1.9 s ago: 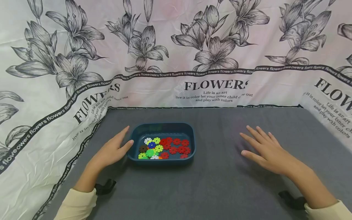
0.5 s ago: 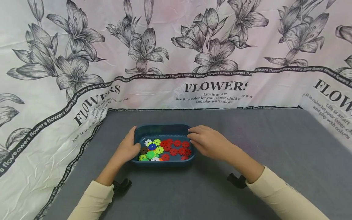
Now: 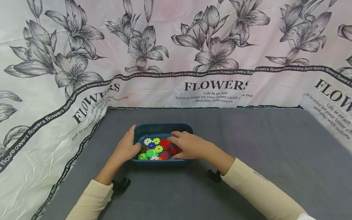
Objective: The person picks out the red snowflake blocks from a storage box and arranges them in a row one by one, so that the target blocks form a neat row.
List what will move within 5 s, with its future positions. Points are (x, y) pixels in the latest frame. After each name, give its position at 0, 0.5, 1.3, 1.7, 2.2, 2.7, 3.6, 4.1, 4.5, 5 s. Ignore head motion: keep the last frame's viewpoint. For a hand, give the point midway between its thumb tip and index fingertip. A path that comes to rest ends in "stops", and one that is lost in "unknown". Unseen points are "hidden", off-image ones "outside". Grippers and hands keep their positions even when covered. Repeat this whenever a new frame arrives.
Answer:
red snowflake block: hidden hidden hidden (169, 149) (171, 149) (175, 142) (183, 134) (191, 131) (198, 130) (200, 134)
right hand: (173, 149) (166, 152) (172, 150) (170, 149) (172, 145) (178, 139) (189, 130) (196, 127) (202, 127) (205, 131)

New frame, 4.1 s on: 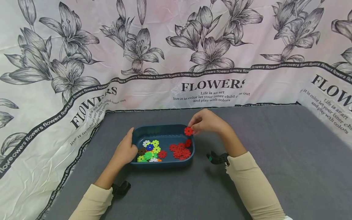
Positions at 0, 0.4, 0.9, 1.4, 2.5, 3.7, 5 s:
red snowflake block: (189, 131) (196, 130) (198, 134) (197, 138) stops
right hand: (194, 128) (200, 127) (203, 131) (202, 134) (193, 125) (183, 148) (183, 143)

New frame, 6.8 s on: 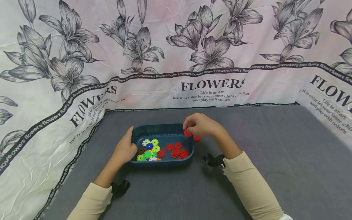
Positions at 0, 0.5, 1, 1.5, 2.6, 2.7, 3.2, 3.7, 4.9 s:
red snowflake block: (188, 133) (191, 131) (197, 131) (204, 132) (205, 137) stops
right hand: (190, 130) (194, 127) (200, 127) (208, 129) (210, 135) (209, 135) (204, 135) (203, 135) (169, 159)

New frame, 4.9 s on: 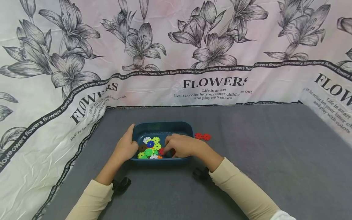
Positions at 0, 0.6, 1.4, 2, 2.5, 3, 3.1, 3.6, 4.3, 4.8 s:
red snowflake block: (162, 152) (162, 152) (178, 149) (177, 145) (177, 138) (179, 136) (180, 136) (181, 133) (183, 132) (186, 131)
right hand: (170, 158) (171, 158) (183, 152) (182, 147) (177, 138) (181, 134) (181, 133) (184, 131) (187, 130) (190, 129)

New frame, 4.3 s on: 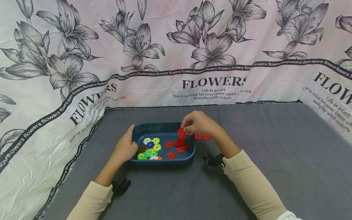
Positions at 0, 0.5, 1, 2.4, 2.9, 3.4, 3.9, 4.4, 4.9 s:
red snowflake block: (182, 133) (185, 132) (191, 131) (209, 132) (213, 135) (214, 137) stops
right hand: (186, 131) (190, 129) (195, 127) (214, 129) (218, 132) (219, 133) (218, 133) (194, 122) (171, 150)

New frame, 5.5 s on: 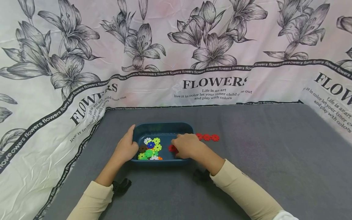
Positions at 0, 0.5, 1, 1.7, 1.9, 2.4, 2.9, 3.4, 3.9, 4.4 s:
red snowflake block: hidden hidden hidden (176, 152) (175, 150) (176, 140) (178, 137) (180, 138) (183, 135) (190, 133)
right hand: (177, 150) (178, 150) (177, 155) (179, 159) (178, 156) (177, 143) (178, 137) (183, 139) (186, 134) (194, 131)

